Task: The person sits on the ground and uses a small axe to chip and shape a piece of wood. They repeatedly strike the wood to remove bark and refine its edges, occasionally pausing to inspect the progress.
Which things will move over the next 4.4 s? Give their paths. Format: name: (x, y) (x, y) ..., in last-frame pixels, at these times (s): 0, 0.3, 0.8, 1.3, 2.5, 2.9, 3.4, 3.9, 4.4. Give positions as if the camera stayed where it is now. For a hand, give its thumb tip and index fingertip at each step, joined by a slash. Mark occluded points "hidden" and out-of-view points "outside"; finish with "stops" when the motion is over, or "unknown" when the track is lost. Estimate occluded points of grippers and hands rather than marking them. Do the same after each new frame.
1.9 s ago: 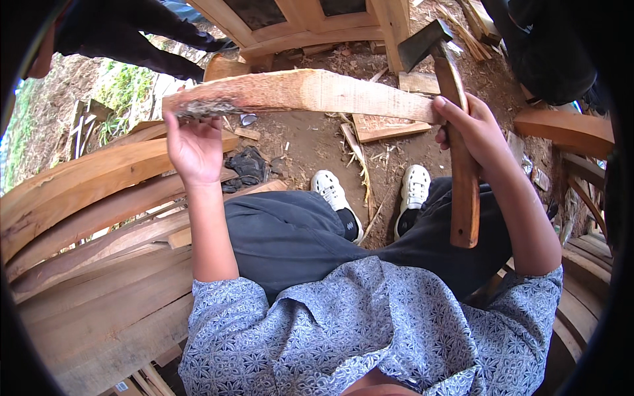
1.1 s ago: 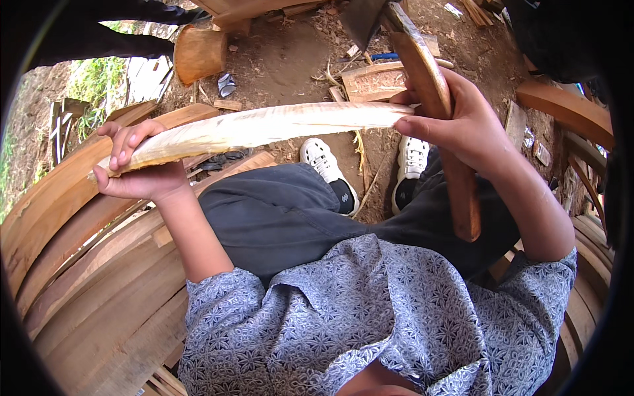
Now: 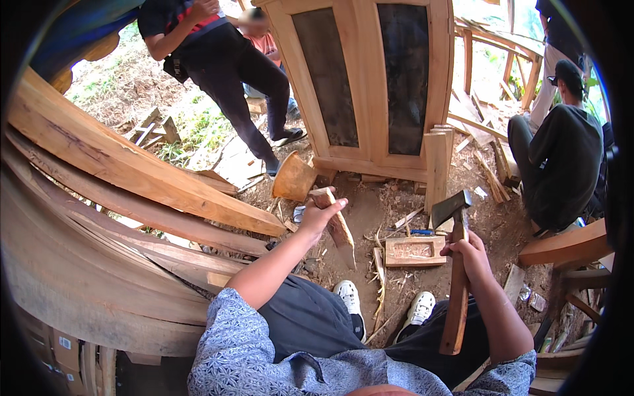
tapered piece of wood with bark: (338, 227) (348, 236) (339, 239) (345, 248) (337, 253) stops
small axe with wooden handle: (460, 265) (462, 270) (435, 287) (400, 282) (377, 290) (382, 303) (374, 293) stops
left hand: (341, 204)/(335, 193) (360, 224)/(350, 216) (341, 221)/(330, 214) (333, 233)/(328, 226) (322, 241)/(315, 236) (321, 238)/(314, 234) (321, 241)/(314, 237) (322, 241)/(314, 236) (327, 237)/(320, 232)
right hand: (452, 245)/(450, 235) (452, 249)/(449, 240) (421, 264)/(419, 263) (383, 257)/(388, 245) (361, 259)/(368, 250) (364, 281)/(369, 272) (363, 266)/(366, 260) (359, 274)/(363, 261) (366, 268)/(366, 258)

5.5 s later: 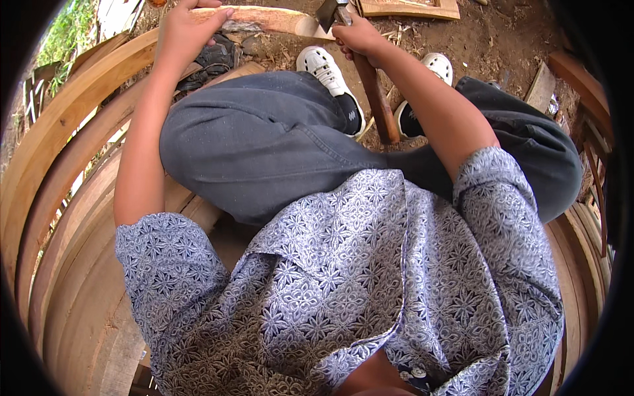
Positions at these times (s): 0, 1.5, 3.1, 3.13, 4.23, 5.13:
tapered piece of wood with bark: (263, 19) (272, 13) (283, 31) (283, 30) (276, 27) (285, 26)
small axe with wooden handle: (363, 65) (373, 59) (361, 51) (363, 49) (371, 74) (368, 55)
left hand: (222, 5)/(208, 8) outside/(223, 2) (235, 4)/(220, 5) (235, 3)/(219, 4) (230, 15)/(217, 9) (236, 15)/(222, 9)
right hand: (337, 28)/(332, 22) (332, 20)/(341, 16) outside (323, 8)/outside (336, 12)/(344, 15) (329, 2)/(335, 10)

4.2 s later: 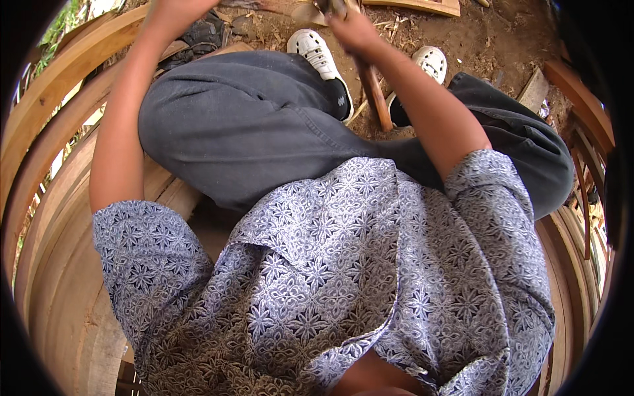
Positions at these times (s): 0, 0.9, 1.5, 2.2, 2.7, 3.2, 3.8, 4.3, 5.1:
tapered piece of wood with bark: (269, 4) (279, 5) outside outside (273, 1) (282, 6) outside outside outside
small axe with wooden handle: (363, 59) (361, 40) (361, 60) (369, 41) (357, 41) (359, 40) (363, 58) (364, 56) (360, 36)
right hand: outside outside (333, 18)/(342, 34) outside/(350, 5) outside/(328, 4) (325, 9)/(336, 19) (333, 16)/(343, 29) (332, 25)/(343, 38) (338, 3)/(344, 15)

